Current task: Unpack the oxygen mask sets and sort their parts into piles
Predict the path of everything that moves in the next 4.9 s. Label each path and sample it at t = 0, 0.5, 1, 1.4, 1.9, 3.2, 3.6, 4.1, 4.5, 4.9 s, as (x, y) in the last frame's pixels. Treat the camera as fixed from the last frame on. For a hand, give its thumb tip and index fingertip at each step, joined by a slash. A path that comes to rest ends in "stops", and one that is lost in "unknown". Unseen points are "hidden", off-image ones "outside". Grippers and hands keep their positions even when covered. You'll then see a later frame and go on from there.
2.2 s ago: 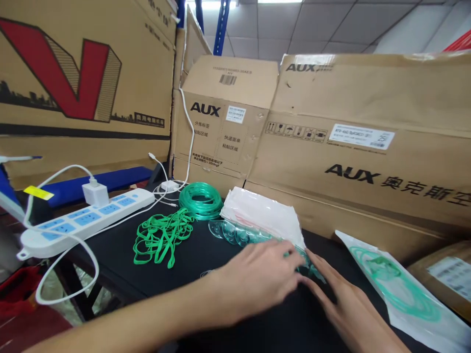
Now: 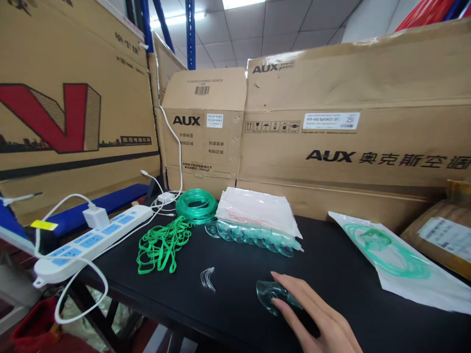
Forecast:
translucent green oxygen mask: (276, 297) (275, 301) (275, 301) (277, 303) (296, 300) (301, 302) (300, 305) (304, 291) (299, 286) (298, 286)
curved metal nose clip: hidden hidden hidden hidden hidden (282, 285) (283, 291) (287, 272) (285, 267) (288, 271)
right hand: (282, 305)/(273, 272) (279, 305)/(270, 280) (279, 303)/(268, 276) (280, 307)/(271, 277) (290, 300)/(284, 281) (292, 294)/(283, 279) (292, 298)/(284, 281) (300, 292)/(302, 274) (295, 286)/(301, 267) (292, 287)/(300, 269)

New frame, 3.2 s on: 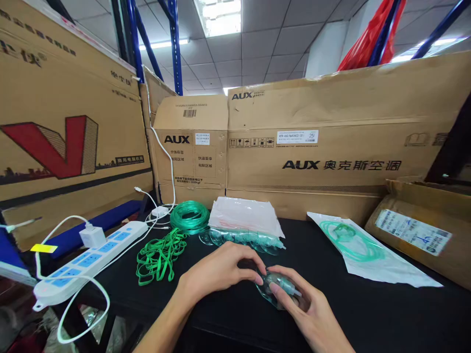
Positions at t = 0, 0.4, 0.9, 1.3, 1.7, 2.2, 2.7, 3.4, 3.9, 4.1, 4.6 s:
translucent green oxygen mask: (278, 288) (276, 290) (280, 279) (276, 275) (275, 275) (273, 286) (276, 284) (278, 285) (276, 283) (281, 286) (284, 301)
curved metal nose clip: (263, 277) (264, 281) (267, 266) (265, 261) (267, 264) (267, 271) (270, 275) (272, 275) (272, 277) (280, 281) (285, 294)
left hand: (266, 282)/(269, 274) (269, 289)/(271, 277) (272, 261)/(264, 269) (271, 254)/(272, 264) (270, 268)/(275, 270) (266, 273)/(270, 270) (268, 278)/(270, 274) (269, 273)/(269, 273) (264, 270)/(269, 277) (267, 271)/(275, 278) (280, 299)/(279, 292)
right hand: (270, 282)/(265, 272) (270, 285)/(266, 273) (276, 280)/(278, 266) (272, 275)/(277, 260) (269, 276)/(276, 262) (271, 282)/(270, 270) (268, 282)/(271, 271) (276, 277)/(276, 275) (276, 283)/(276, 282) (285, 288)/(284, 283) (295, 294)/(287, 298)

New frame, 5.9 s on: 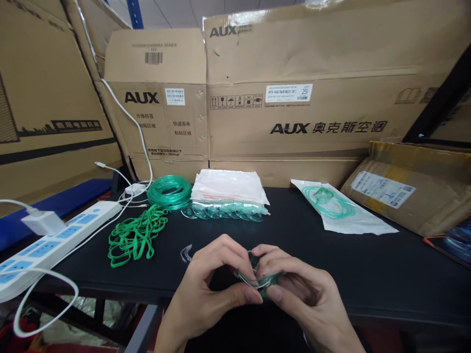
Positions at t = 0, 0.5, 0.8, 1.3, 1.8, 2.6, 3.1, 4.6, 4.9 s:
translucent green oxygen mask: (261, 277) (259, 272) (260, 276) (261, 277) (260, 271) (269, 303) (269, 303) (263, 289) (261, 280)
curved metal nose clip: (258, 285) (261, 283) (262, 284) (265, 278) (264, 278) (270, 310) (268, 308) (262, 273) (259, 269)
left hand: (264, 294)/(254, 285) (265, 290)/(254, 280) (267, 288)/(256, 282) (261, 283)/(257, 273) (260, 285)/(264, 278) (249, 287)/(260, 300) (252, 279)/(256, 301) (261, 284)/(255, 283) (258, 274)/(251, 273)
right hand: (264, 286)/(262, 277) (266, 282)/(267, 288) (265, 286)/(268, 292) (264, 287)/(261, 286) (269, 273)/(266, 286) (284, 288)/(276, 304) (280, 282)/(275, 302) (263, 260)/(258, 280) (260, 254)/(252, 265)

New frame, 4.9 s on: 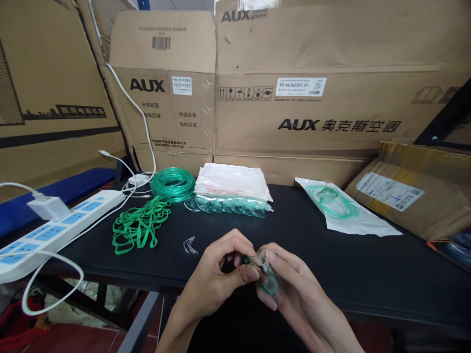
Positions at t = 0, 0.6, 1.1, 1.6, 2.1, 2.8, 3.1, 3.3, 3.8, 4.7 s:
translucent green oxygen mask: (266, 275) (265, 245) (283, 242) (294, 245) (295, 248) (295, 250) (294, 251) (292, 251) (296, 249) (279, 249)
curved metal nose clip: (264, 264) (254, 242) (272, 242) (290, 235) (297, 244) (300, 247) (299, 248) (297, 247) (301, 244) (278, 238)
green elastic strap: hidden hidden hidden hidden hidden (155, 202) (151, 198) (151, 169) (234, 231) (238, 227)
left hand: (264, 268)/(256, 267) (252, 231)/(260, 248) (273, 236)/(279, 244) (295, 238)/(289, 238) (147, 220)/(159, 212) (142, 218)/(151, 219) (149, 198)/(150, 199) (140, 148)/(142, 144) (232, 214)/(234, 201) (258, 257)/(258, 260)
right hand: (266, 249)/(257, 259) (261, 256)/(264, 223) (279, 251)/(278, 222) (289, 248)/(288, 233) (296, 246)/(285, 231) (298, 247)/(286, 234) (299, 248)/(285, 234) (295, 248)/(281, 235) (301, 246)/(287, 234) (279, 240)/(273, 244)

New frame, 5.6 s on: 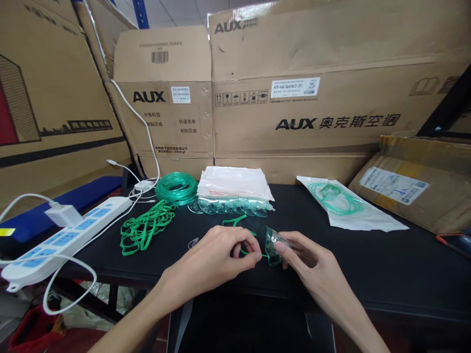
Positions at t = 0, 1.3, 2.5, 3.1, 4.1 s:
translucent green oxygen mask: (277, 247) (270, 251) (263, 249) (272, 260) (287, 242)
curved metal nose clip: (274, 236) (262, 239) (259, 250) (264, 246) hidden
green elastic strap: (240, 231) (246, 238) (255, 242) (253, 258) (259, 249)
left hand: (258, 256)/(258, 260) (264, 257)/(270, 239) (256, 253)/(257, 239) (255, 229)/(255, 220) (263, 237)/(266, 239)
right hand: (272, 241)/(272, 241) (271, 249)/(265, 247) (279, 247)/(278, 233) (267, 276)/(261, 236) (278, 253)/(291, 231)

